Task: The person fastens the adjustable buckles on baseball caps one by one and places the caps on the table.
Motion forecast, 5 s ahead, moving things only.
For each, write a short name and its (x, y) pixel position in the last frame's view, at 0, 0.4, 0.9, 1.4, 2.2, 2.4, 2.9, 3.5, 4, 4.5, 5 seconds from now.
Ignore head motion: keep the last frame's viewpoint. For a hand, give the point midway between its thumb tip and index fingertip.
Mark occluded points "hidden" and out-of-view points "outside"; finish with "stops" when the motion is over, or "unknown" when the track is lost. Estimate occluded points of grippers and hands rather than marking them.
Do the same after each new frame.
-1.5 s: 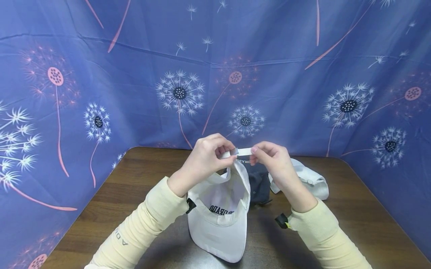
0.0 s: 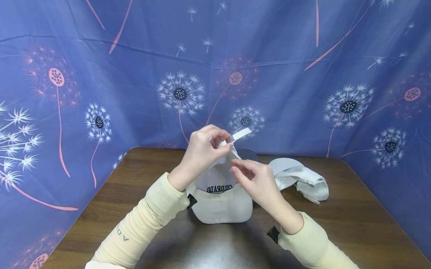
left hand: (234, 142) (236, 139) (233, 154) (233, 163) (235, 167) (240, 169) (240, 172) (232, 171) (206, 168) (208, 177) (212, 184)
right hand: (235, 166) (241, 154) (239, 165) (236, 167) (236, 168) (238, 166) (241, 168) (242, 168) (248, 170) (254, 172) (256, 172)

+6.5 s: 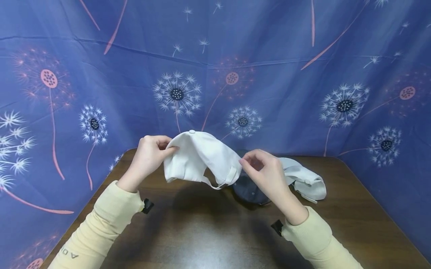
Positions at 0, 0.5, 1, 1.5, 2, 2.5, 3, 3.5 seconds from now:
white baseball cap with black lettering: (201, 158) (202, 170) (200, 170) (196, 167) (190, 171) stops
left hand: (180, 147) (186, 154) (188, 158) (182, 154) (177, 160) (175, 167) (174, 174) (175, 171)
right hand: (244, 162) (222, 154) (216, 159) (211, 156) (205, 163) (201, 169) (204, 173) (206, 174)

